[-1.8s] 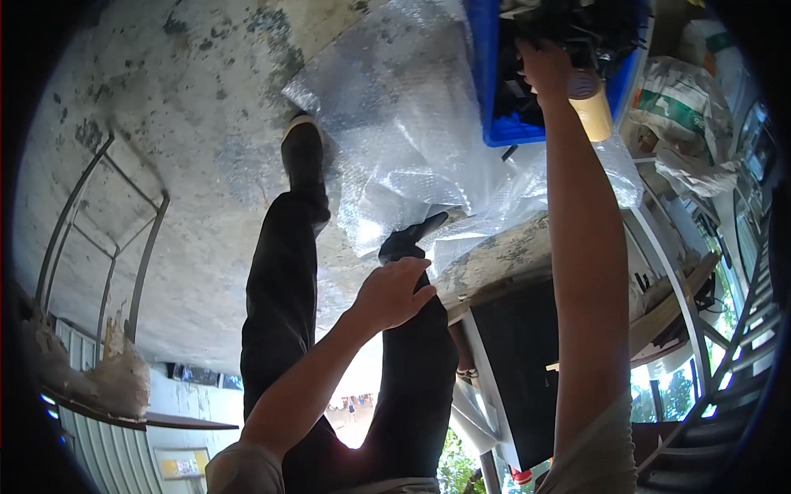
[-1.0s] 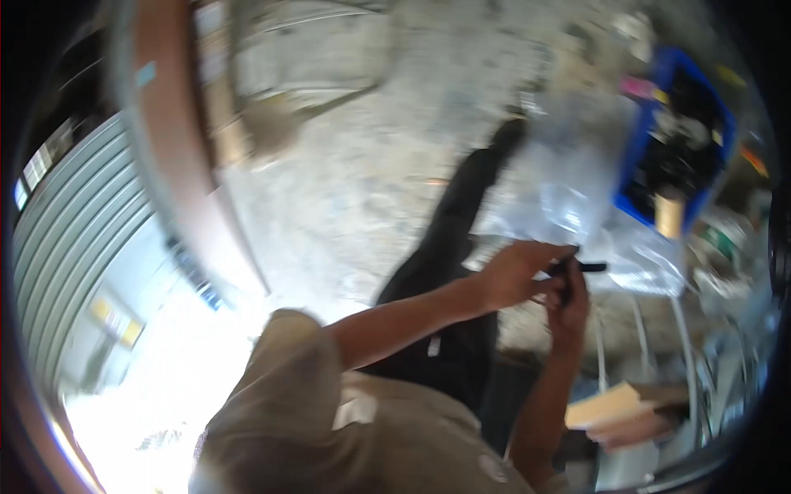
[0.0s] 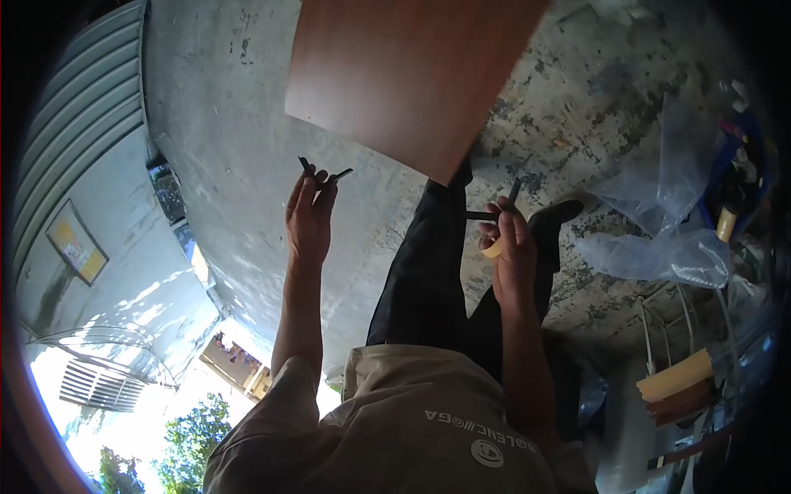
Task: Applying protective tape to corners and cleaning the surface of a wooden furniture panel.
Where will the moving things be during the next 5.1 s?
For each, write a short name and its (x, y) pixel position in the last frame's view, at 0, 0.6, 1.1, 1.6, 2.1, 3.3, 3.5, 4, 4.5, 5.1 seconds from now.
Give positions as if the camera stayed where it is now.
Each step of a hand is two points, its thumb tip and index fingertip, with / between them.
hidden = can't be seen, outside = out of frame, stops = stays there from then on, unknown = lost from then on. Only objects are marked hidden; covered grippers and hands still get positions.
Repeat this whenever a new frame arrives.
roll of masking tape: (492, 245) (439, 206) (445, 207) (446, 207) (450, 208) (652, 243) (688, 249) hidden hidden (707, 243)
black corner protector: (323, 180) (298, 118) (298, 110) (300, 114) (306, 110) (304, 118) stops
black corner protector: (502, 210) (445, 180) (448, 180) (446, 177) (448, 177) (441, 180) stops
left hand: (329, 185)/(325, 171) (285, 115)/(297, 109) (302, 122)/(299, 114) (296, 127)/(301, 121) (302, 122)/(306, 112) (559, 206)/(582, 161) (662, 267)/(676, 250) (717, 188)/(720, 185) (721, 188)/(721, 186) (711, 164)/(707, 156)
right hand: (506, 218)/(497, 205) (468, 188)/(462, 183) (469, 191)/(467, 182) (467, 188)/(466, 179) (468, 186)/(465, 178) (651, 235)/(649, 233) (688, 237)/(689, 236) (712, 203)/(708, 208) (713, 203)/(710, 204) (720, 233)/(715, 230)

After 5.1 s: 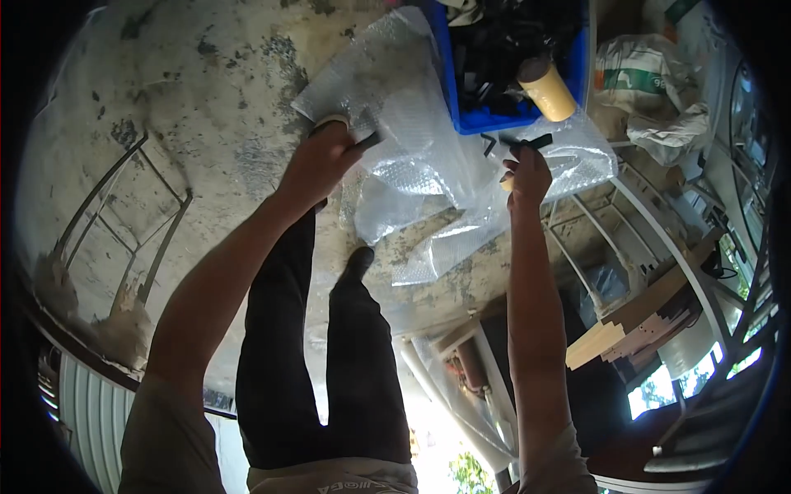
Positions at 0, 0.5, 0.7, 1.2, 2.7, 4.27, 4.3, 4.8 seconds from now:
roll of masking tape: (508, 183) (447, 334) (411, 404) (390, 409) (270, 449) hidden hidden (236, 392)
black corner protector: (534, 143) (461, 304) (439, 378) (410, 395) (163, 405) stops
small black plastic piece: (367, 142) (338, 312) (368, 341) (494, 340) hidden hidden hidden hidden
left hand: (364, 149)/(353, 143) (334, 332)/(332, 312) (361, 355)/(362, 334) (498, 377)/(490, 321) (152, 409)/(142, 407) (225, 408)/(218, 406) (223, 407)/(214, 406) (221, 403)/(229, 396)
right hand: (522, 145)/(518, 141) (462, 329)/(447, 310) (445, 397)/(422, 393) (421, 409)/(410, 397) (272, 452)/(266, 444) (229, 390)/(224, 384) stops

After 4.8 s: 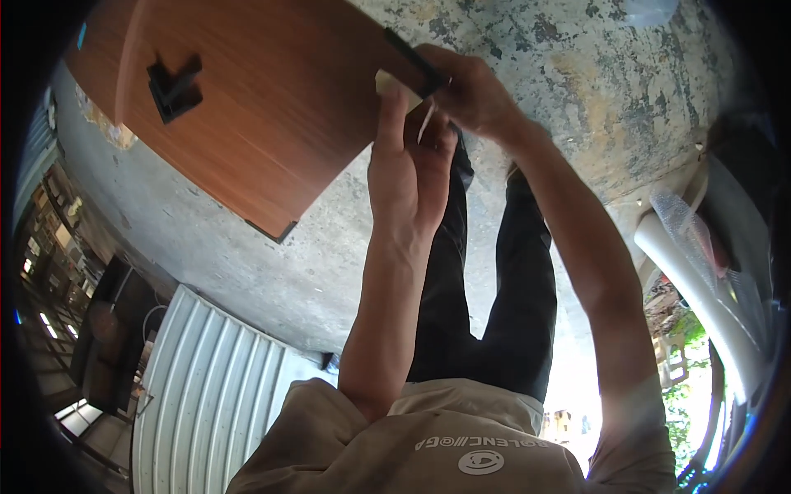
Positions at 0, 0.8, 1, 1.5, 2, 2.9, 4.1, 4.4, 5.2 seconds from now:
roll of masking tape: (429, 120) (534, 87) (572, 79) (582, 25) (455, 8) (418, 31) (533, 23) (511, 201) (353, 262)
left hand: (380, 93)/(410, 88) (439, 57)/(439, 50) (496, 103)/(512, 96) (557, 85)/(552, 77) (412, 93)/(415, 103) (390, 96)/(416, 72) (402, 129)/(430, 95) (510, 225)/(496, 198) (285, 238)/(280, 238)
right hand: (420, 84)/(401, 64) (484, 13)/(488, 12) (558, 62)/(547, 53) (596, 110)/(523, 23) (477, 40)/(421, 25) (443, 51)/(419, 54) (530, 26)/(519, 18) (525, 253)/(507, 191) (341, 260)/(344, 247)

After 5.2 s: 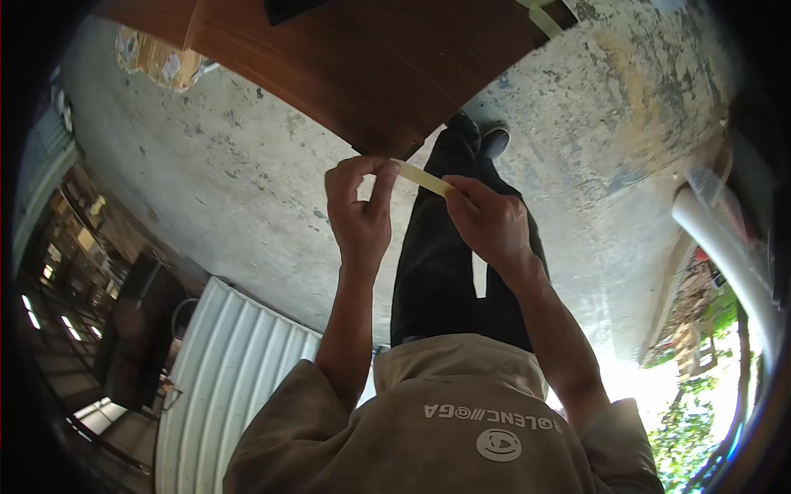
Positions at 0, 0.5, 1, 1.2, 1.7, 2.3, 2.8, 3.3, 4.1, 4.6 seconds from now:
roll of masking tape: (465, 198) (461, 157) (458, 129) (456, 120) (465, 210) (332, 214) (340, 180) hidden hidden hidden
left hand: (394, 167)/(387, 167) (368, 125)/(334, 134) (376, 127)/(380, 118) (395, 126)/(395, 121) (361, 119)/(357, 96) (331, 206)/(335, 199) (347, 143)/(346, 135) (382, 119)/(378, 71) (372, 141)/(373, 149) (376, 136)/(377, 126)
right hand: (453, 195)/(454, 183) (407, 133)/(405, 120) (409, 130)/(402, 120) (467, 86)/(463, 84) (466, 205)/(466, 196) (313, 226)/(350, 202) (336, 181)/(357, 163) (362, 130)/(361, 122) (365, 151)/(374, 146) (378, 145)/(385, 135)

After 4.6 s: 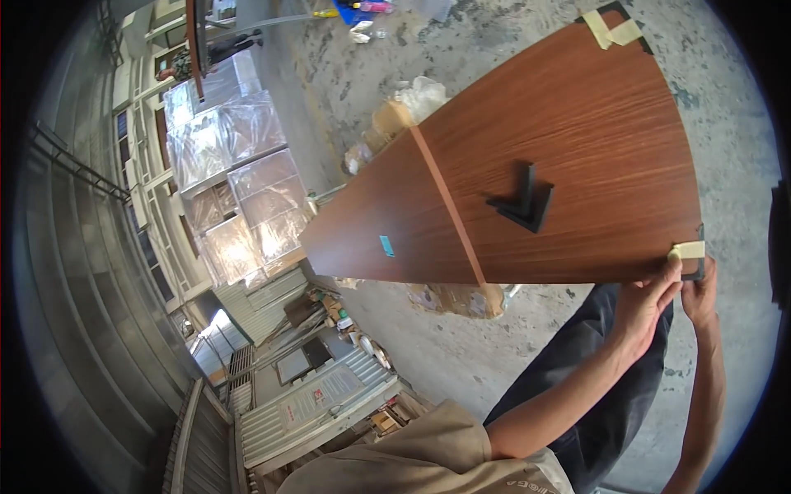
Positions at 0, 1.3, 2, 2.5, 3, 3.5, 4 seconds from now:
roll of masking tape: hidden (651, 297) (508, 182) (465, 153) (455, 155) (516, 178) (542, 173)
black corner protector: (523, 210) (515, 209) (465, 314) (489, 288) (491, 279) (497, 250) (491, 244)
black corner protector: (539, 206) (539, 206) (512, 175) (475, 162) (465, 169) (508, 200) (505, 203)
left hand: (670, 263)/(666, 253) (520, 215)/(503, 200) (473, 326)/(467, 319) (502, 284)/(481, 281) (508, 274)/(487, 273) (531, 246)/(507, 237) (536, 297)/(521, 286)
right hand: (680, 268)/(679, 255) (618, 286)/(652, 243) (532, 194)/(505, 176) (498, 166)/(472, 151) (492, 163)/(460, 155) (551, 190)/(516, 169) (569, 188)/(536, 152)

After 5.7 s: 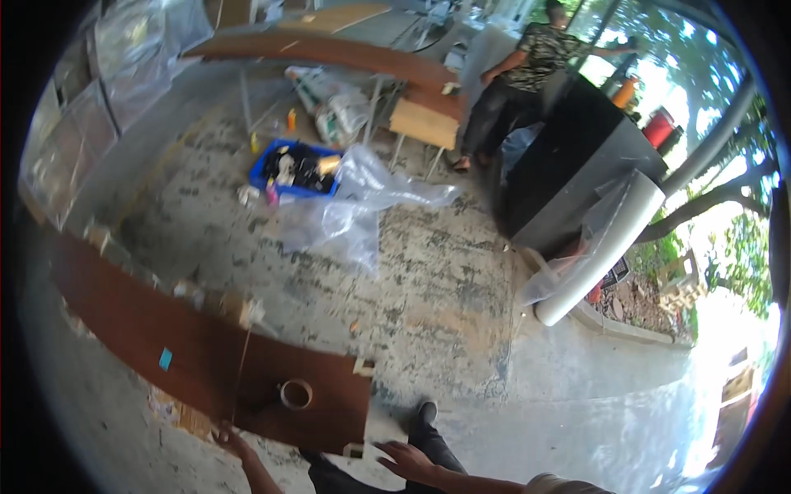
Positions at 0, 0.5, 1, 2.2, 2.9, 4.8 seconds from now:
crumpled white rag: (248, 194) (248, 194) (248, 194) (239, 197) (246, 135) (354, 491)
left hand: (218, 424)/(211, 426) (259, 446)/(252, 458) (322, 421)/(324, 435) (318, 253)/(308, 263) (324, 223)/(316, 232) outside
right hand: (377, 460)/(375, 445) (528, 385)/(527, 381) (478, 320)/(475, 321) (252, 199)/(252, 191) (259, 128)/(257, 124) (351, 481)/(341, 476)

